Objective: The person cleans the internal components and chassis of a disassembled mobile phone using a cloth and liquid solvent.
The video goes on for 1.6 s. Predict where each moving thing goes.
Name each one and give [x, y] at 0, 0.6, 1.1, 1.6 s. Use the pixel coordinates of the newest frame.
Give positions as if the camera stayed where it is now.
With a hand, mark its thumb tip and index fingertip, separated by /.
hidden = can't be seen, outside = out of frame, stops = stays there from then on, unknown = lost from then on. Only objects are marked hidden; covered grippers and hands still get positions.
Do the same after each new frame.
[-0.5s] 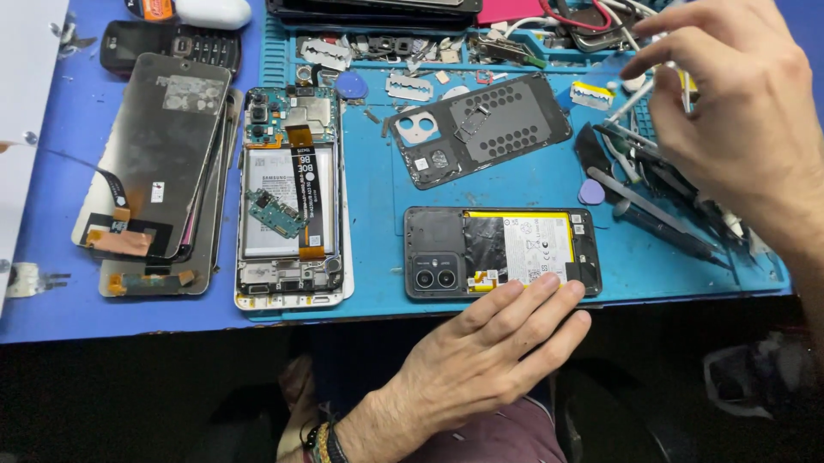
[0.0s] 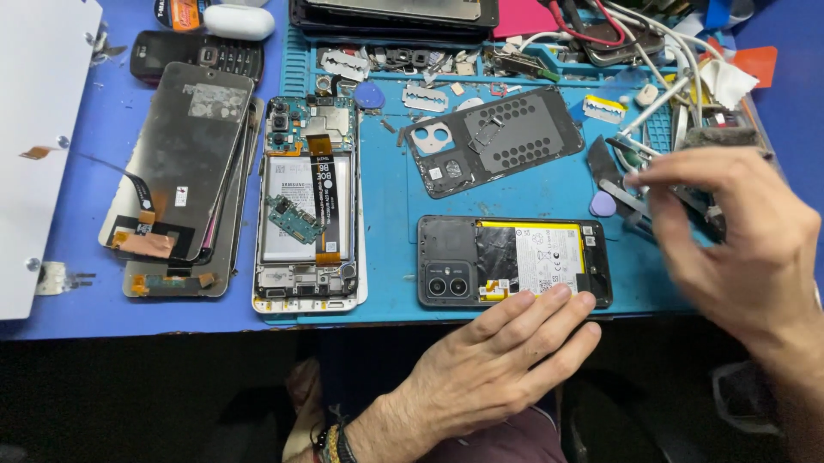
left hand: [554, 358]/[591, 323] [574, 366]/[589, 333] [513, 143]/[477, 103] [508, 144]/[488, 135]
right hand: [667, 184]/[656, 174] [636, 214]/[647, 197] [646, 223]/[660, 209] [645, 225]/[657, 212]

